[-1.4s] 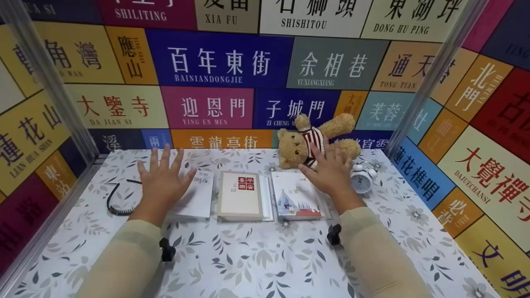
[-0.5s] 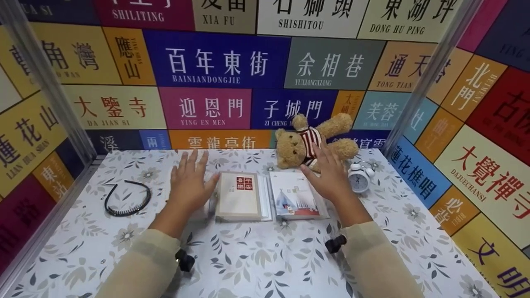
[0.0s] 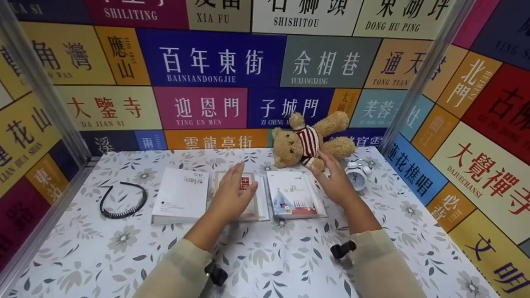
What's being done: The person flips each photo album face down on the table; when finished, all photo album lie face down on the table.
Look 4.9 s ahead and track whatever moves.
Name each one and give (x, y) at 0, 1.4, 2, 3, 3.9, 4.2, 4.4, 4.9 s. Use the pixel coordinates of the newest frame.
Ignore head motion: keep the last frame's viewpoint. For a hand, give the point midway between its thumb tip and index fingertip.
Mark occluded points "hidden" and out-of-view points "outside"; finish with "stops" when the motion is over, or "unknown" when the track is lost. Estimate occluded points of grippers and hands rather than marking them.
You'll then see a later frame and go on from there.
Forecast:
blue and white illustrated photo album: (293, 195) (290, 190) (288, 182) (290, 180) (301, 182) (299, 187) (298, 189) (297, 192)
left hand: (255, 168) (279, 192) (287, 173) (291, 180) (288, 186) (287, 187) (287, 186) (282, 183)
right hand: (319, 153) (307, 192) (298, 182) (303, 171) (322, 169) (326, 177) (325, 179) (323, 180)

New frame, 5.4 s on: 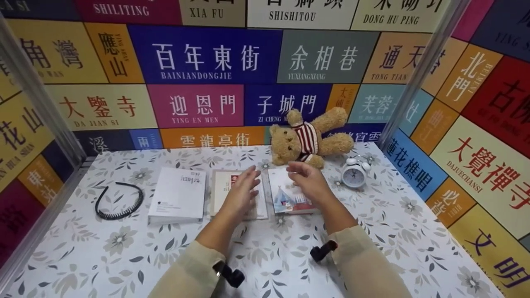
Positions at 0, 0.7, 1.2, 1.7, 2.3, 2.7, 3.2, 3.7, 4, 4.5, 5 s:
beige photo album with red seal: (237, 194) (237, 194) (235, 194) (235, 193) (233, 185) (234, 181) (235, 182) (240, 181) (239, 183) (240, 189) (239, 191)
left hand: (260, 165) (213, 164) (217, 172) (220, 173) (227, 165) (234, 169) (237, 172) (235, 174) (228, 178) (222, 175) (220, 172)
right hand: (294, 165) (255, 166) (255, 173) (249, 176) (242, 167) (248, 163) (248, 168) (255, 164) (263, 165) (272, 161) (270, 164)

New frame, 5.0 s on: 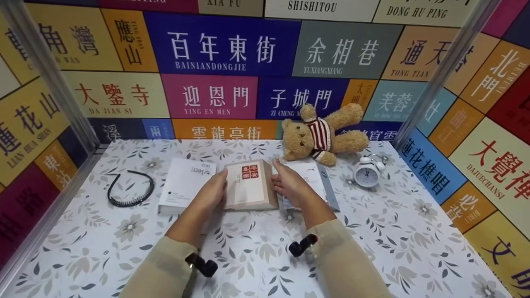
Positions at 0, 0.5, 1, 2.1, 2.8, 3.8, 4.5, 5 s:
white photo album with black lettering: (187, 185) (187, 185) (187, 185) (187, 180) (195, 174) (192, 181) (189, 185) (190, 185)
left hand: (230, 165) (199, 155) (160, 157) (170, 164) (191, 160) (178, 173) (174, 170) (185, 155)
right hand: (281, 159) (251, 157) (215, 167) (204, 176) (210, 164) (220, 173) (218, 169) (248, 153)

